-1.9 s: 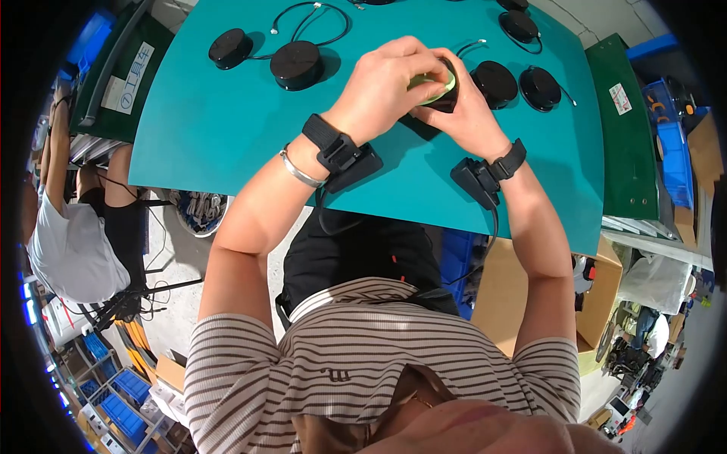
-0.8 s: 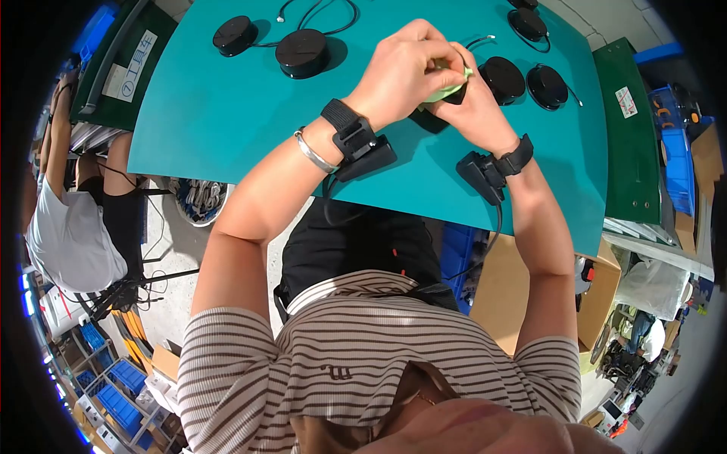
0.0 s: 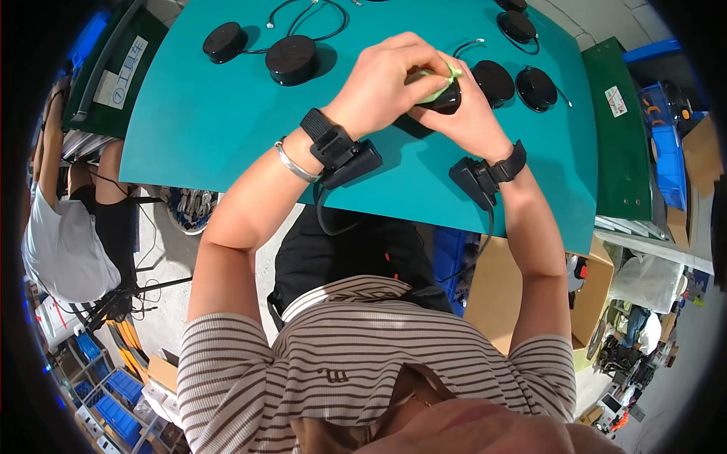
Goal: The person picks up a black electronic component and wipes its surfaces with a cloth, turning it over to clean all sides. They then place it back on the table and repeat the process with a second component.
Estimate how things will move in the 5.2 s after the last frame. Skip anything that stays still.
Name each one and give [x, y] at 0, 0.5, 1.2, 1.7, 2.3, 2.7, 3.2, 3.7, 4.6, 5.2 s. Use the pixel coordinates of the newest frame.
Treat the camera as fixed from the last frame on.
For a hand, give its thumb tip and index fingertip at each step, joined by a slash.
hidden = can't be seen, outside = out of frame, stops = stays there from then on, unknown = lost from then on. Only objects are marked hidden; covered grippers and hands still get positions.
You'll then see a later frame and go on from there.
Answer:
light green cloth: [438, 86] [442, 100] [423, 75] [431, 83] [413, 79] [423, 84] [409, 83] [422, 83] [434, 90] [415, 84]
round black component with cable: [444, 96] [437, 97] [434, 96] [435, 99] [431, 96] [433, 100] [430, 99] [434, 100] [439, 102] [430, 101]
left hand: [440, 82]/[441, 72] [451, 100]/[443, 91] [433, 65]/[424, 68] [436, 75]/[426, 71] [425, 65]/[415, 65] [429, 66]/[418, 66] [426, 66]/[417, 70] [431, 70]/[425, 65] [440, 76]/[432, 72] [424, 66]/[415, 66]

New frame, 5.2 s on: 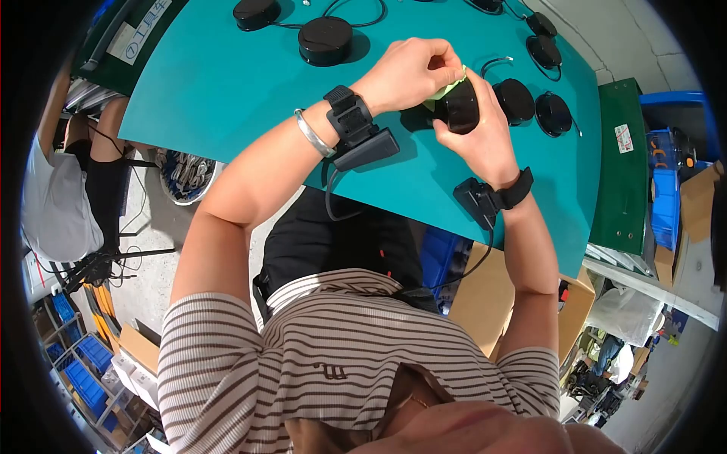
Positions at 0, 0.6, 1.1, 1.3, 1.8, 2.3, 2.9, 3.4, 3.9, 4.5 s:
light green cloth: [446, 89] [448, 92] [467, 115] [456, 89] [451, 107] [439, 116] [415, 107] [418, 102] [423, 97] [431, 84]
round black component with cable: [458, 108] [458, 109] [469, 117] [462, 107] [469, 104] [469, 103] [458, 105] [457, 106] [460, 108] [484, 92]
left hand: [459, 73]/[449, 72] [461, 77]/[451, 77] [478, 108]/[472, 99] [473, 75]/[453, 66] [471, 87]/[446, 79] [476, 88]/[448, 81] [460, 73]/[437, 72] [463, 73]/[452, 76] [470, 71]/[459, 79] [458, 52]/[460, 63]
right hand: [438, 123]/[461, 67] [438, 126]/[460, 72] [441, 128]/[455, 80] [439, 123]/[461, 76] [439, 121]/[459, 74] [437, 118]/[462, 75] [431, 125]/[457, 69] [431, 125]/[454, 79] [433, 125]/[456, 78] [490, 94]/[473, 64]

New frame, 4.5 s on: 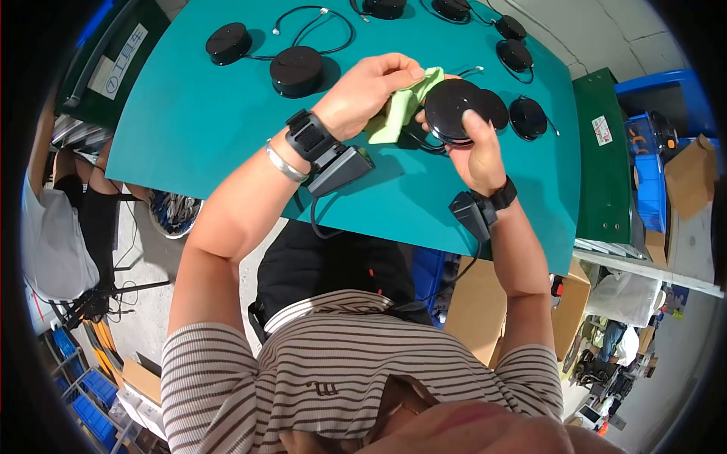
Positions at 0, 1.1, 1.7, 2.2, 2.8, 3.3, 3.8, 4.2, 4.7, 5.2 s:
light green cloth: [402, 108] [400, 91] [401, 86] [443, 90] [434, 102] [436, 101] [433, 108] [434, 125] [430, 126] [428, 124]
round black component with cable: [454, 110] [451, 108] [453, 95] [466, 94] [469, 93] [471, 92] [450, 91] [448, 105] [444, 111] [481, 95]
left hand: [426, 73]/[428, 83] [418, 62]/[422, 67] [419, 55]/[420, 63] [442, 102]/[421, 86] [443, 116]/[429, 94] [451, 112]/[440, 63] [447, 123]/[439, 55] [448, 141]/[451, 72] [442, 141]/[453, 85] [446, 123]/[440, 83]
right hand: [460, 113]/[442, 83] [487, 89]/[433, 87] [497, 89]/[446, 80] [473, 96]/[464, 76] [479, 111]/[481, 77] [441, 125]/[484, 70] [426, 136]/[469, 72] [483, 97]/[429, 111] [477, 99]/[432, 92] [476, 112]/[494, 70]

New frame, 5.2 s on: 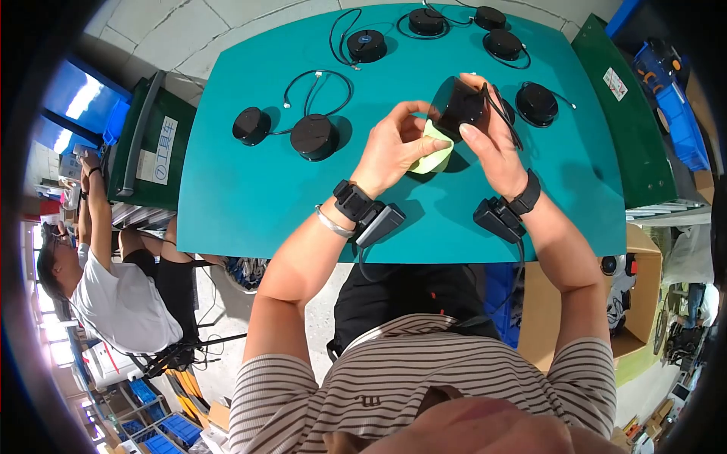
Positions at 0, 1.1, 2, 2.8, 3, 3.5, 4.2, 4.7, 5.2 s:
light green cloth: [433, 151] [416, 131] [402, 111] [439, 174] [440, 174] [445, 174] [438, 173] [428, 182] [425, 180]
round black component with cable: [461, 109] [451, 109] [393, 88] [268, 42] [258, 58] [266, 76] [275, 70] stops
left hand: [446, 145]/[432, 108] [426, 118]/[412, 98] [412, 111]/[371, 75] [457, 163]/[449, 157] [453, 165]/[444, 161] [454, 159]/[444, 158] [451, 156]/[445, 153] [447, 167]/[430, 166] [446, 160]/[430, 162]
right hand: [461, 127]/[465, 79] [444, 144]/[458, 81] [408, 99]/[426, 72] [253, 42]/[271, 36] [244, 60]/[260, 51] [247, 75]/[271, 60] [286, 51]/[299, 52] [473, 40]/[473, 36] [577, 124]/[578, 106]

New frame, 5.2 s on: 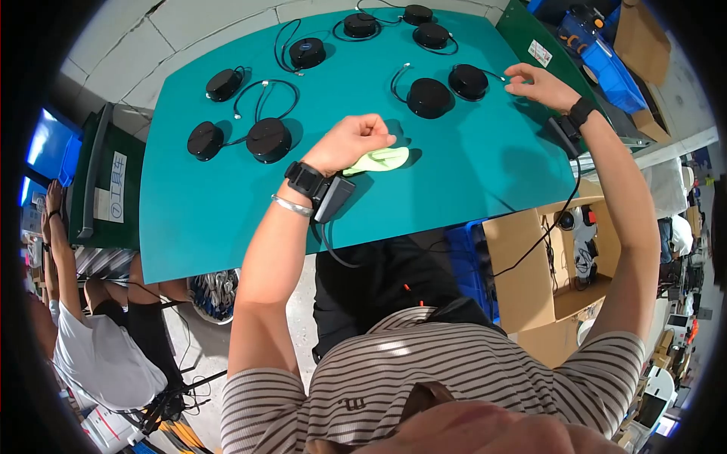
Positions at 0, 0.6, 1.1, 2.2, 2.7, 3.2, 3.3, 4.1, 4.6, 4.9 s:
light green cloth: [378, 160] [378, 159] [376, 152] [355, 123] [351, 134] [341, 147] [344, 151] [334, 110] [345, 107] [347, 109]
round black component with cable: [468, 82] [468, 81] [432, 31] [369, 79] [364, 91] [365, 109] [374, 115] [368, 104] [367, 98] [373, 106]
left hand: [396, 139]/[381, 144] [392, 137]/[380, 142] [387, 128]/[382, 136] [355, 97]/[357, 79] [357, 109]/[365, 85] [343, 119]/[368, 101] [344, 127]/[363, 95] [314, 93]/[327, 89] [340, 102]/[337, 90] [343, 103]/[344, 98]
right hand: [508, 90]/[507, 77] [460, 95]/[472, 70] [432, 46]/[427, 22] [378, 109]/[369, 34] [381, 120]/[363, 47] [387, 136]/[361, 58] [388, 147]/[353, 72] [372, 123]/[363, 78] [371, 120]/[368, 74] [370, 131]/[366, 85]

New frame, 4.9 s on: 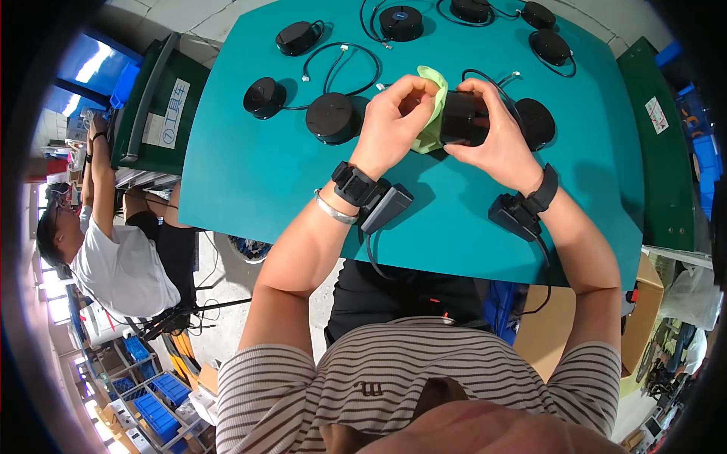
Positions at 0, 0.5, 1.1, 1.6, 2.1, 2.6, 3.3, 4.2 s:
light green cloth: [432, 111] [455, 106] [450, 115] [452, 113] [437, 106] [453, 114] [458, 124] [441, 117]
left hand: [428, 102]/[432, 96] [456, 124]/[455, 106] [457, 123]/[452, 97] [459, 107]/[455, 97] [441, 97]/[436, 88] [450, 122]/[452, 106] [461, 131]/[453, 120] [441, 110]/[438, 95]

